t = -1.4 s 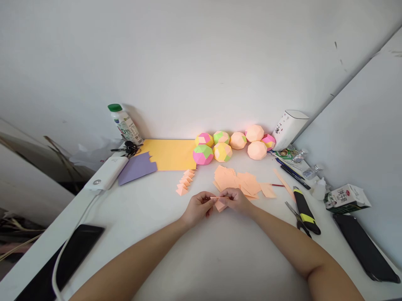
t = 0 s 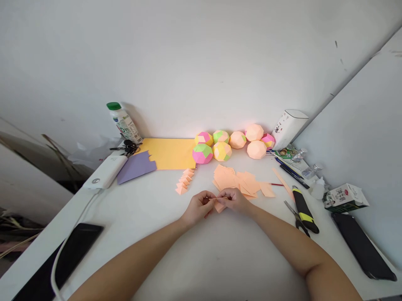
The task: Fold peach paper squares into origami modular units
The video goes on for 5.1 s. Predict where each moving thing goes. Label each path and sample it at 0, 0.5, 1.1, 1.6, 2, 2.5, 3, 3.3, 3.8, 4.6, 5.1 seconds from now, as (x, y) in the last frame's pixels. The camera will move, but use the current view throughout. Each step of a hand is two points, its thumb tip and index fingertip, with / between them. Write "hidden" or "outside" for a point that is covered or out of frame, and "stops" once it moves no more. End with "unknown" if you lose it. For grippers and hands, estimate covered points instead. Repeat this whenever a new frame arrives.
small folded peach paper: (219, 205) (219, 203) (219, 206) (217, 202) stops
left hand: (216, 199)/(214, 202) (211, 196)/(209, 198) (216, 202)/(213, 204) (210, 197)/(207, 199) (210, 195)/(207, 198) (208, 190)/(207, 192) (211, 193)/(208, 187) (212, 194)/(207, 189) (213, 198)/(215, 191) (215, 200)/(216, 190) (216, 199)/(220, 196)
right hand: (218, 199)/(218, 202) (220, 197)/(221, 199) (221, 202)/(221, 203) (225, 192)/(227, 194) (221, 194)/(224, 196) (223, 191)/(224, 193) (221, 195)/(218, 195) (219, 199)/(217, 188) (219, 200)/(220, 193) (221, 197)/(221, 201) (221, 196)/(223, 195)

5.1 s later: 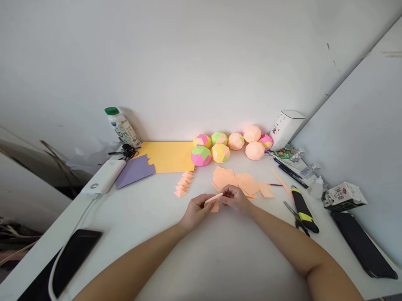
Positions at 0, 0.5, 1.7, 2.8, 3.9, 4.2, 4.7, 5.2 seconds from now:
left hand: (215, 201)/(219, 197) (214, 202)/(219, 200) (214, 202)/(217, 203) (215, 200)/(217, 202) (214, 199)/(216, 204) (214, 199)/(216, 203) (210, 198)/(209, 203) (208, 200)/(207, 203)

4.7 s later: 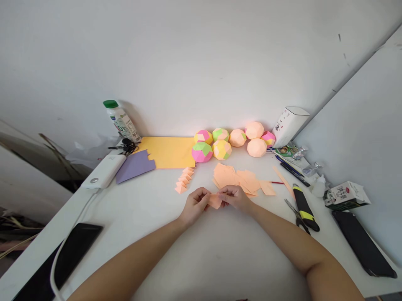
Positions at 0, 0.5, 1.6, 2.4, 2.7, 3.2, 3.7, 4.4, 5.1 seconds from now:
left hand: (211, 195)/(210, 200) (209, 196)/(208, 200) (209, 195)/(206, 200) (214, 197)/(212, 199) (213, 192)/(212, 197) (212, 193)/(216, 191) (214, 196)/(215, 194) (216, 198)/(216, 196) (216, 200)/(213, 204)
right hand: (219, 196)/(218, 196) (219, 197)/(217, 198) (225, 190)/(226, 192) (220, 196)/(222, 198) (221, 193)/(221, 195) (222, 191)/(220, 189) (221, 193)/(219, 188) (220, 195)/(224, 198) (220, 193)/(222, 195)

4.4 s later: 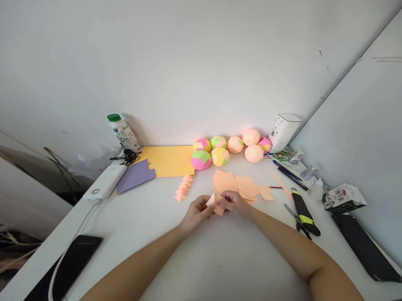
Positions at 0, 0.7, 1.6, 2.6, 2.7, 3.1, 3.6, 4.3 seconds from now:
left hand: (215, 204)/(215, 203) (215, 207)/(212, 211) (213, 207)/(216, 195) (213, 205)/(215, 195) (213, 206)/(215, 195) (215, 205)/(217, 198) (216, 204)/(219, 208) (216, 205)/(218, 213)
right hand: (219, 201)/(224, 204) (219, 200)/(221, 202) (217, 207)/(222, 209) (219, 203)/(224, 210) (219, 204)/(224, 210) (219, 203)/(223, 210) (220, 201)/(220, 196) (220, 202)/(221, 202)

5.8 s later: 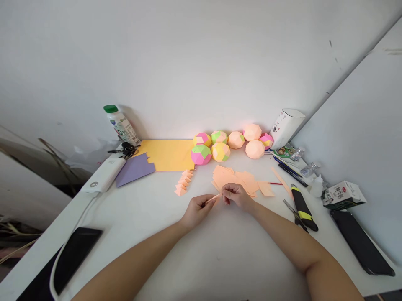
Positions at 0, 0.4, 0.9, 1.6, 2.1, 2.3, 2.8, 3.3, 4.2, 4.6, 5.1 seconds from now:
left hand: (216, 199)/(220, 202) (217, 200)/(219, 203) (215, 199)/(216, 201) (215, 199)/(215, 201) (211, 196)/(216, 200) (212, 196)/(217, 201) (214, 198)/(213, 204) (212, 198)/(213, 209) (215, 200)/(211, 204) stops
right hand: (223, 191)/(223, 195) (221, 195)/(221, 198) (220, 197)/(218, 197) (220, 196)/(219, 197) (220, 196)/(219, 197) (219, 197)/(219, 198) (219, 197)/(219, 200) stops

